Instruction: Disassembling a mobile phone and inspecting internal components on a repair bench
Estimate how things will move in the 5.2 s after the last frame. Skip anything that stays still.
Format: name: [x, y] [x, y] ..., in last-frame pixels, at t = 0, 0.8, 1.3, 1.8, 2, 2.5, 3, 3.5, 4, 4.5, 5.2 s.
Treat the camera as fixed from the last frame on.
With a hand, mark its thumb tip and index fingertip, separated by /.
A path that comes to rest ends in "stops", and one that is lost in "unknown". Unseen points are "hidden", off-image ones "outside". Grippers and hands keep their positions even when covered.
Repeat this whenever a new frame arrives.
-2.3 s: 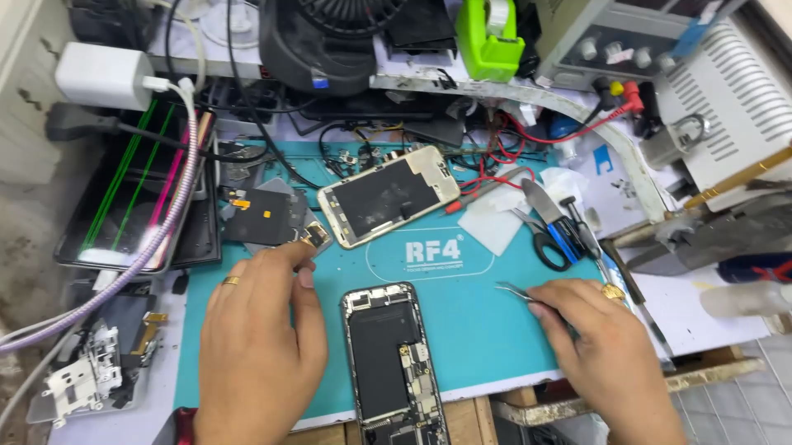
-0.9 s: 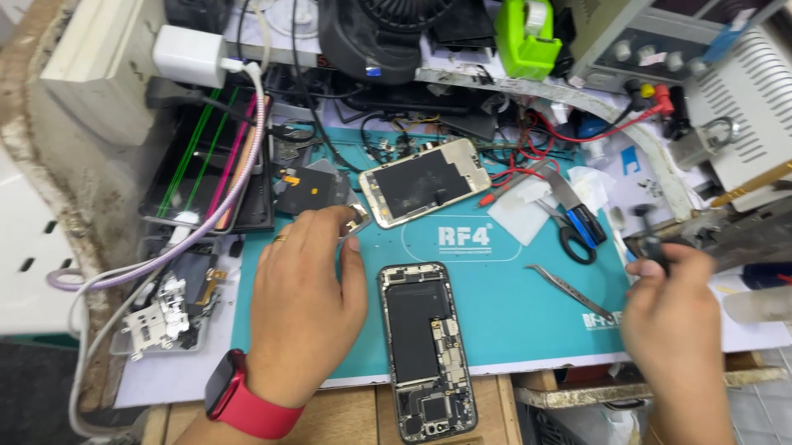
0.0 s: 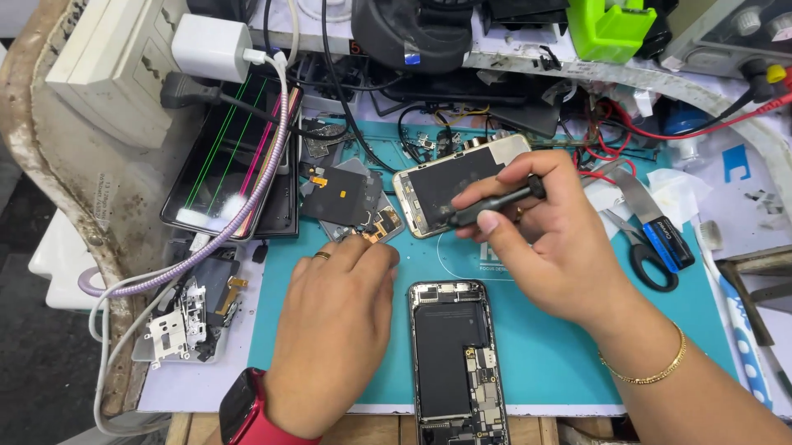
dark precision screwdriver: [491, 204] [483, 234] [480, 240] [482, 242] [479, 242] [480, 243] [481, 243] [481, 245] [483, 243] [457, 265] [470, 252]
left hand: [388, 272]/[388, 277] [420, 285]/[406, 280] [412, 280]/[408, 288] [413, 281]/[407, 288] [413, 281]/[407, 288] [411, 281]/[407, 286] [408, 279]/[404, 288] [409, 282]/[403, 290] [411, 283]/[402, 288] [401, 287]/[403, 282] [420, 295]/[414, 295]
right hand: [486, 217]/[507, 191] [484, 248]/[500, 216] [487, 250]/[504, 218] [486, 252]/[503, 220] [486, 252]/[502, 221] [486, 254]/[503, 222] [484, 254]/[503, 224] [484, 255]/[499, 226] [482, 255]/[495, 223] [465, 277]/[460, 219] [480, 262]/[487, 199]

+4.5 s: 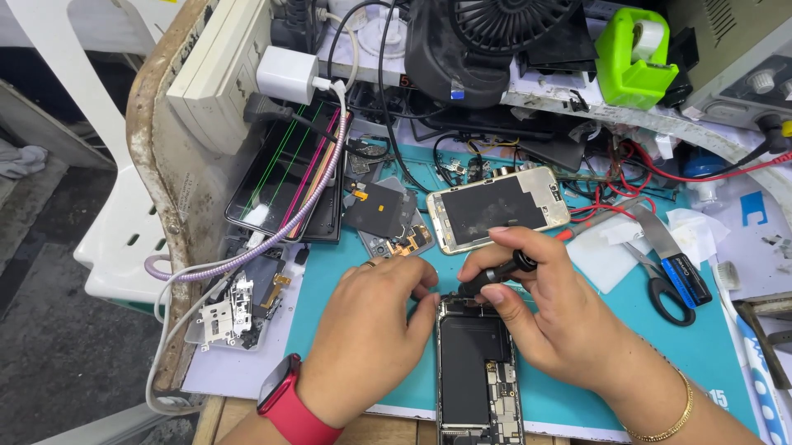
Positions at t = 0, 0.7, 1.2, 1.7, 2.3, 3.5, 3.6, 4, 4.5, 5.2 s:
dark precision screwdriver: [495, 274] [508, 263] [511, 262] [514, 262] [502, 268] [498, 268] [504, 266] [507, 264] [509, 262] [497, 270]
left hand: [430, 297]/[431, 293] [448, 306]/[442, 305] [450, 302]/[443, 307] [450, 304]/[443, 310] [423, 291]/[432, 290] [433, 299]/[441, 296] [442, 305]/[446, 296] [445, 301]/[438, 302] [445, 299]/[434, 305] [428, 296]/[431, 294]
right hand: [494, 290]/[494, 237] [510, 277]/[519, 221] [513, 277]/[521, 221] [515, 278]/[524, 223] [503, 282]/[508, 222] [501, 281]/[504, 222] [505, 281]/[511, 220] [510, 282]/[520, 218] [509, 279]/[520, 215] [497, 286]/[501, 226]

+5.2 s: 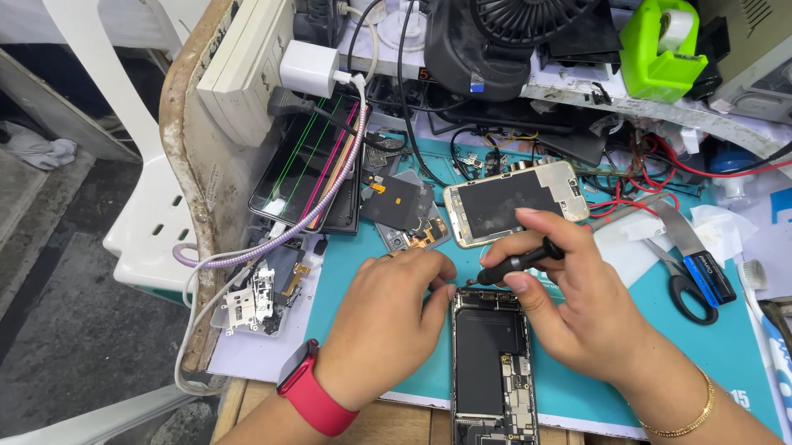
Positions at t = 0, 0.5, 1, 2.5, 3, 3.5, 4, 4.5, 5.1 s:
dark precision screwdriver: [516, 263] [506, 269] [505, 270] [529, 257] [508, 270] [497, 273] stops
left hand: [446, 288]/[449, 286] [444, 288]/[448, 288] [446, 290]/[450, 290] [445, 287]/[456, 279] [442, 286]/[452, 283] [443, 288]/[450, 285] [434, 278]/[443, 263] [433, 273]/[442, 258] [445, 291]/[447, 276]
right hand: [516, 279]/[522, 219] [508, 284]/[507, 224] [506, 286]/[502, 226] [529, 271]/[542, 205] [507, 286]/[510, 223] [497, 290]/[493, 227] [488, 287]/[483, 229] [497, 284]/[497, 235] [482, 286]/[497, 255]

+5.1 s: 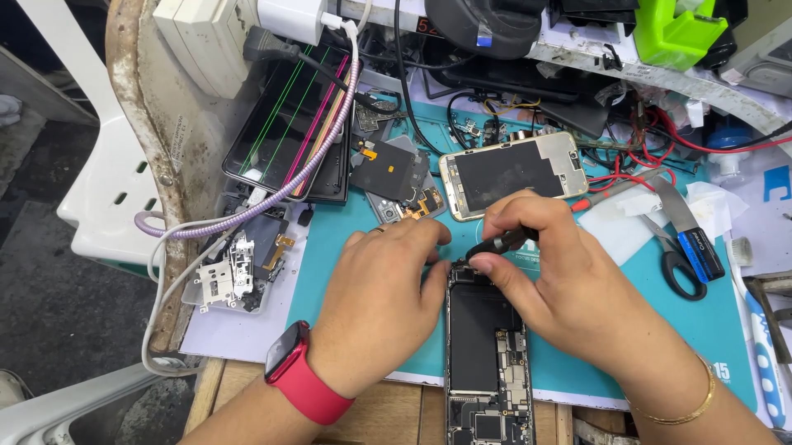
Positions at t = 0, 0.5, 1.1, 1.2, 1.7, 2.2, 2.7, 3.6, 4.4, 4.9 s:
dark precision screwdriver: [497, 245] [494, 249] [497, 246] [499, 246] [494, 250] [493, 253] [496, 247] [500, 248] [520, 227] [539, 221]
left hand: [441, 265]/[443, 249] [435, 266]/[442, 252] [439, 266]/[444, 251] [441, 264]/[444, 243] [439, 266]/[444, 239] [441, 266]/[444, 245] [439, 267]/[444, 247] [441, 267]/[443, 248] [443, 258]/[437, 248] [453, 253]/[448, 257]
right hand: [483, 260]/[502, 226] [492, 269]/[491, 238] [495, 264]/[494, 231] [480, 265]/[505, 223] [477, 269]/[494, 232] [475, 268]/[489, 234] [488, 266]/[492, 222] [491, 266]/[502, 226] [528, 236]/[541, 223] [552, 220]/[573, 207]

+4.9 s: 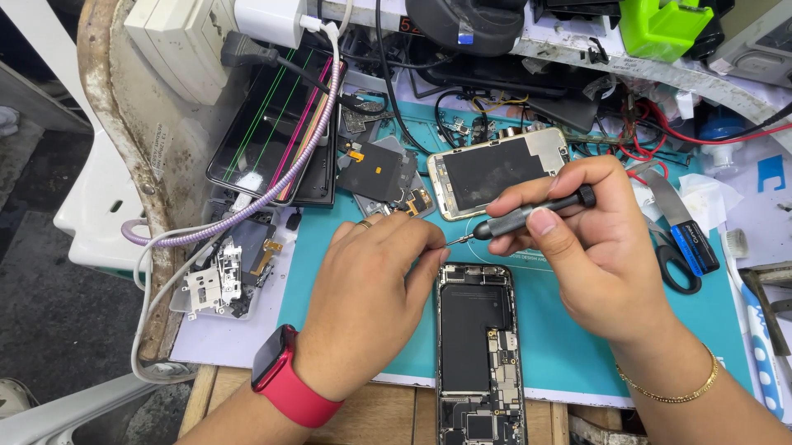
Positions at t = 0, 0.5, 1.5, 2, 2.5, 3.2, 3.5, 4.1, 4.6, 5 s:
dark precision screwdriver: [525, 218] [530, 218] [536, 223] [498, 256] [478, 265] [478, 262] [476, 265] [525, 220] [522, 228] [544, 217]
left hand: [441, 252]/[436, 256] [444, 252]/[434, 262] [421, 252]/[431, 236] [436, 265]/[436, 258] [434, 265]/[435, 257] [434, 266]/[434, 260] [435, 266]/[436, 258] [453, 262]/[461, 263] [448, 261]/[446, 273] [445, 252]/[441, 262]
right hand: [538, 216]/[559, 203] [544, 218]/[568, 204] [542, 232]/[567, 190] [497, 270]/[495, 224] [468, 289]/[482, 236] [485, 279]/[471, 231] [473, 283]/[468, 241] [510, 234]/[540, 177] [505, 245]/[536, 186] [522, 232]/[569, 175]

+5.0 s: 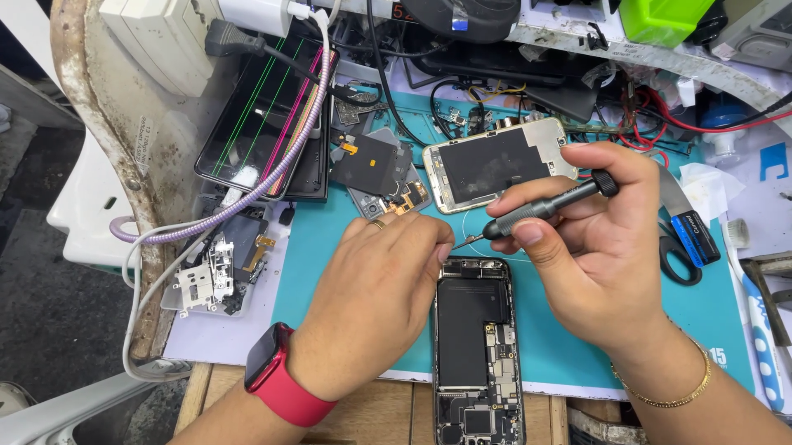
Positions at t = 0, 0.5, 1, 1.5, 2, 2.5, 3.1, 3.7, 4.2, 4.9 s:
dark precision screwdriver: [542, 209] [544, 207] [547, 211] [544, 213] [542, 214] [526, 227] [511, 233] [505, 237] stops
left hand: [442, 246]/[438, 256] [449, 257]/[453, 246] [448, 253]/[444, 259] [447, 255]/[444, 260] [445, 253]/[442, 261] [425, 247]/[433, 230] [428, 250]/[427, 245] [390, 214]/[387, 183] [400, 220]/[395, 191] [435, 266]/[452, 263]
right hand: [519, 225]/[567, 165] [526, 219]/[576, 162] [525, 227]/[580, 167] [521, 230]/[573, 169] [518, 229]/[574, 171] [505, 244]/[533, 170] [494, 251]/[507, 183] [511, 243]/[493, 192] [518, 241]/[500, 188] [512, 243]/[501, 195]

